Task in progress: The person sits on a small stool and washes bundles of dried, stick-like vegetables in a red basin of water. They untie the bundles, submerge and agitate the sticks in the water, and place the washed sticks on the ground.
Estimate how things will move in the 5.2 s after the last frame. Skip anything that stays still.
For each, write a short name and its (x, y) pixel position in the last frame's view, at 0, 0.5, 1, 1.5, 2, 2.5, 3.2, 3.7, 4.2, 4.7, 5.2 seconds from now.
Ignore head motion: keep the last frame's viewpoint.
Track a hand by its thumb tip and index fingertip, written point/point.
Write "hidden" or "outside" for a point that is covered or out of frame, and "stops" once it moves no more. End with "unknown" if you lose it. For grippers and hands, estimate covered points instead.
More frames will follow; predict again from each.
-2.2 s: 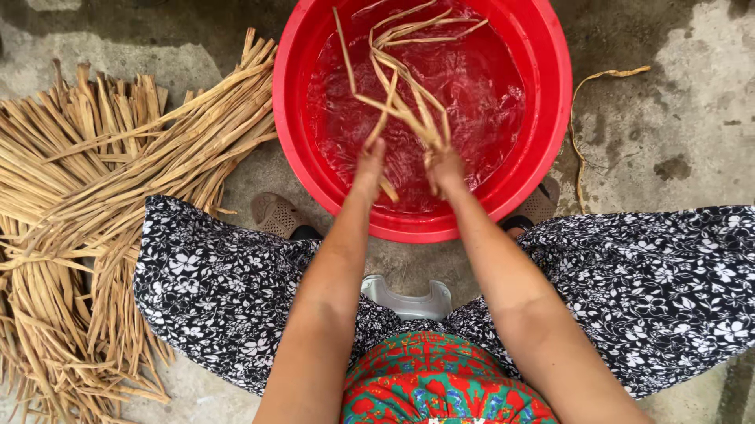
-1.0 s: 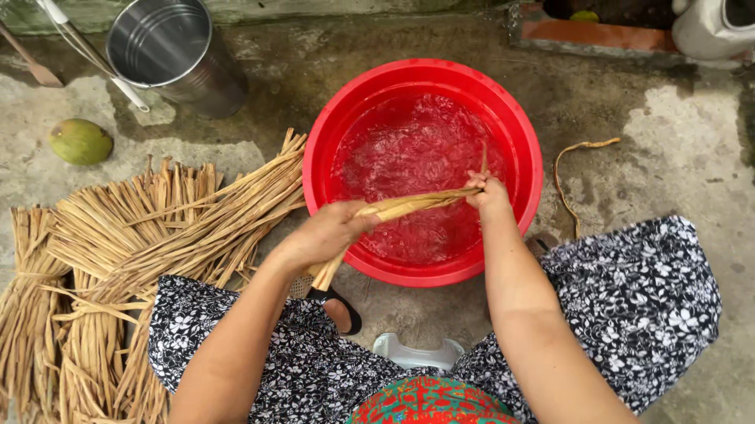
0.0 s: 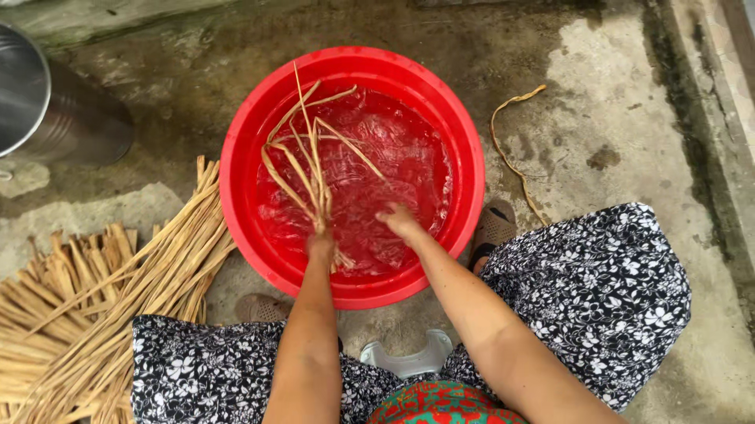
bunch of dried tan stalks: (313, 171) (332, 209) (398, 216) (312, 188) (321, 153) (322, 157) (413, 203) (304, 208) (383, 147) (608, 92) (545, 152)
left hand: (338, 220)/(334, 233) (408, 250)/(403, 241) (403, 273)/(387, 273) (271, 235)/(282, 231) (341, 241)/(332, 227) (362, 229)/(353, 232) (419, 272)/(406, 267) (302, 217)/(301, 221) (388, 254)/(364, 226) (322, 237)/(305, 207) (305, 226)/(291, 203)
right hand: (360, 204)/(376, 192) (347, 230)/(355, 225) (380, 164)/(364, 169) (439, 148)/(420, 161) (327, 230)/(330, 205) (355, 205)/(372, 204) (399, 147)/(385, 152) (401, 144)/(369, 170) (374, 152)/(366, 137) (677, 50)/(684, 44) (496, 153)/(497, 154)

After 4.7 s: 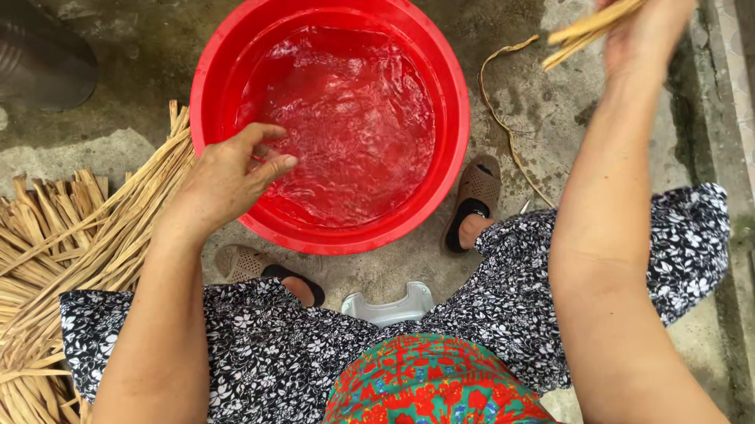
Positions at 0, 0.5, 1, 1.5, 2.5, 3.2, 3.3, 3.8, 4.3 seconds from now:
bunch of dried tan stalks: (602, 24) (534, 97) (527, 101) stops
bunch of dried tan stalks: hidden hidden hidden hidden (90, 198) (280, 111) (294, 116) (283, 120) (318, 94)
left hand: (293, 163)/(276, 133) (276, 154)/(261, 131) (106, 121)/(89, 116) (140, 191)/(117, 170) (121, 169)/(94, 166) (303, 137)/(316, 99) (293, 133)/(291, 125) (347, 167)/(335, 158) (328, 149)/(335, 153)
right hand: outside (484, 100)/(485, 102) (451, 68)/(475, 54) (442, 106)/(490, 75) (425, 97)/(479, 65) (437, 85)/(466, 54) (408, 94)/(426, 63) (328, 166)/(331, 164) (313, 145)/(309, 156)

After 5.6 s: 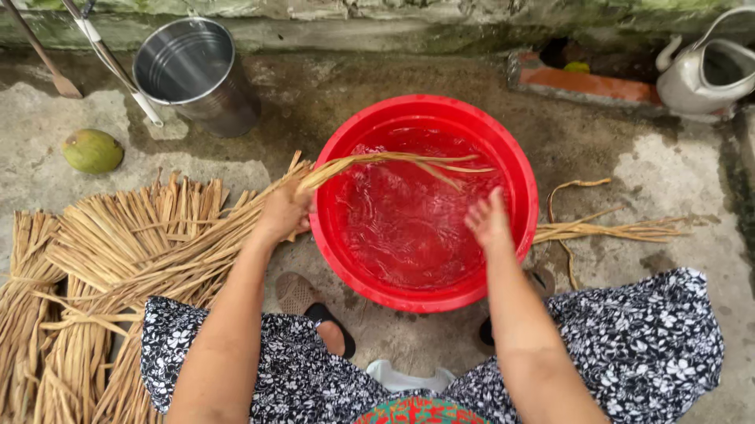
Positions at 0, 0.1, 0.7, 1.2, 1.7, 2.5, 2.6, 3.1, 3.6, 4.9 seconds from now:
bunch of dried tan stalks: (372, 158) (376, 151) (404, 176) (397, 198) (454, 230) (456, 221) (467, 232) (406, 183) (464, 248) (420, 183)
left hand: (313, 189)/(315, 183) (335, 202)/(331, 187) (379, 241)/(378, 235) (448, 273)/(441, 266) (427, 278)/(421, 270) (451, 278)/(433, 281) (446, 272)/(433, 279) (396, 216)/(391, 212) (440, 279)/(434, 272) (377, 234)/(367, 227)
right hand: (504, 171)/(489, 182) (462, 198)/(478, 207) (434, 236)/(448, 232) (404, 232)/(396, 238) (460, 173)/(440, 177) (446, 180)/(426, 184) (469, 180)/(459, 169) (444, 176)/(407, 195) (484, 195)/(464, 199) (510, 198)/(488, 206)

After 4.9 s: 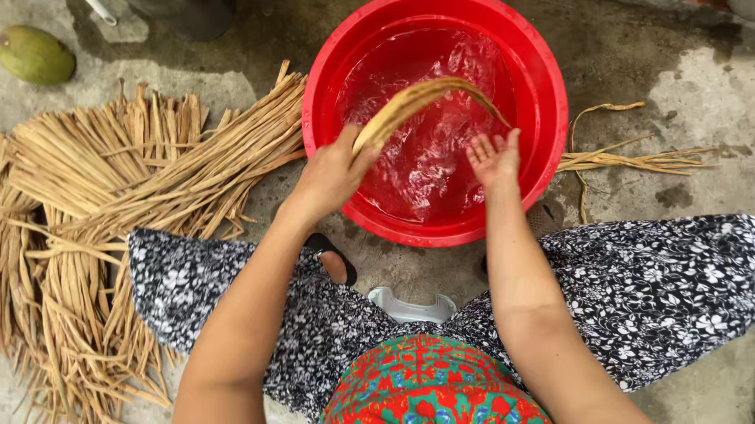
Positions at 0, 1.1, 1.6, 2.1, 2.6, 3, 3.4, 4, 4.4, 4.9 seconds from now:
bunch of dried tan stalks: (422, 92) (412, 107) (538, 118) (673, 130) (605, 156) (618, 148) (618, 148) hidden hidden hidden
bunch of dried tan stalks: hidden hidden hidden hidden hidden hidden hidden hidden (201, 142) (168, 121)
left hand: (372, 153)/(360, 145) (429, 202)/(418, 189) (418, 146)/(417, 104) (282, 82)/(256, 37) (267, 100)/(241, 58) (229, 104)/(209, 85) (252, 137)/(232, 122) (247, 148)/(240, 141) (237, 125)/(214, 112) (204, 102)/(187, 87)
right hand: (522, 115)/(495, 125) (407, 159)/(403, 160) unknown

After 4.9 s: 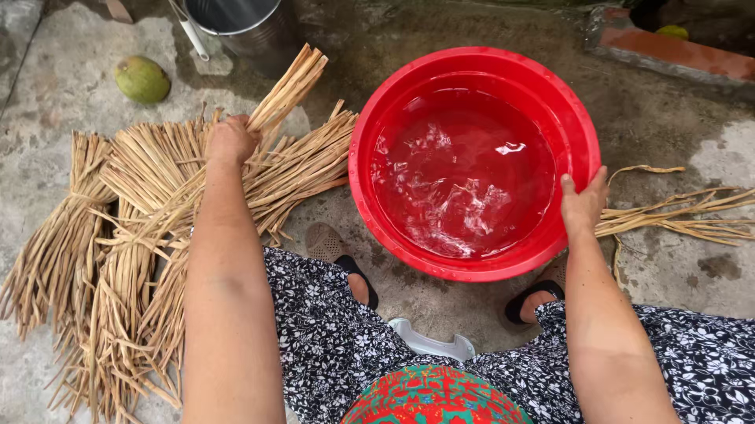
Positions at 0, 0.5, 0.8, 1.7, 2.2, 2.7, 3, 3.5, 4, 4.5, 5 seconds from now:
bunch of dried tan stalks: (236, 141) (393, 86) (425, 147) (442, 138) (457, 137) (463, 146) (476, 223) (500, 189) (432, 213) (468, 166) (469, 135)
left hand: (270, 128)/(259, 114) (409, 136)/(434, 122) (413, 169)/(413, 158) (451, 207)/(438, 202) (459, 198)/(457, 215) (452, 228)/(448, 238) (417, 239)/(416, 236) (433, 228)/(433, 225) (366, 208)/(373, 201) (417, 220)/(424, 208) (416, 206)/(406, 181)
right hand: (560, 165)/(616, 150) (552, 143)/(583, 126) (515, 178)/(533, 174) (460, 196)/(452, 190) (442, 173)/(429, 187) (439, 183)/(435, 186) (511, 189)/(508, 180) (438, 190)/(439, 190) (529, 198)/(526, 197) (428, 184)/(426, 185) (502, 192)/(513, 204)

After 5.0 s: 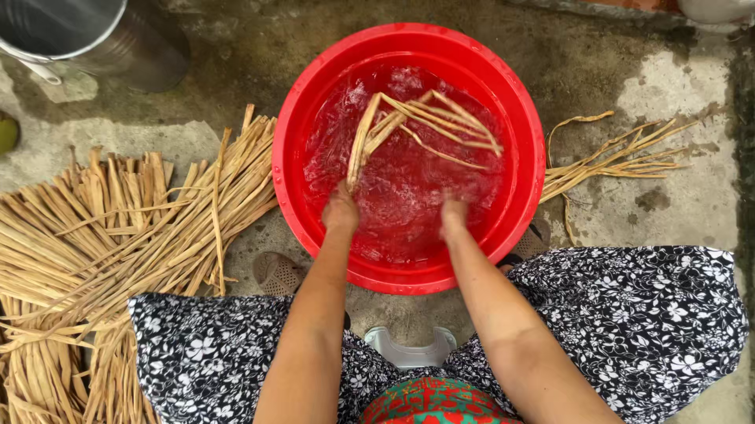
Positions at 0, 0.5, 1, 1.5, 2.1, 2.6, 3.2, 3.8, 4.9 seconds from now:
bunch of dried tan stalks: (395, 114) (389, 155) (403, 209) (395, 169) (392, 150) (428, 187) (404, 163) (368, 154) (377, 121)
left hand: (358, 202)/(341, 177) (417, 242)/(412, 224) (334, 247)/(331, 238) (390, 231)/(383, 227) (340, 194)/(333, 192) (395, 246)/(383, 241) (357, 224)/(353, 223) (298, 203)/(304, 197) (402, 220)/(395, 206)
right hand: (440, 173)/(453, 180) (387, 187)/(380, 190) (501, 131)/(465, 147) (380, 159)/(370, 157) (441, 145)/(407, 166) (424, 146)/(414, 153) (374, 167)/(363, 173) (494, 147)/(490, 147) (403, 185)/(415, 189)

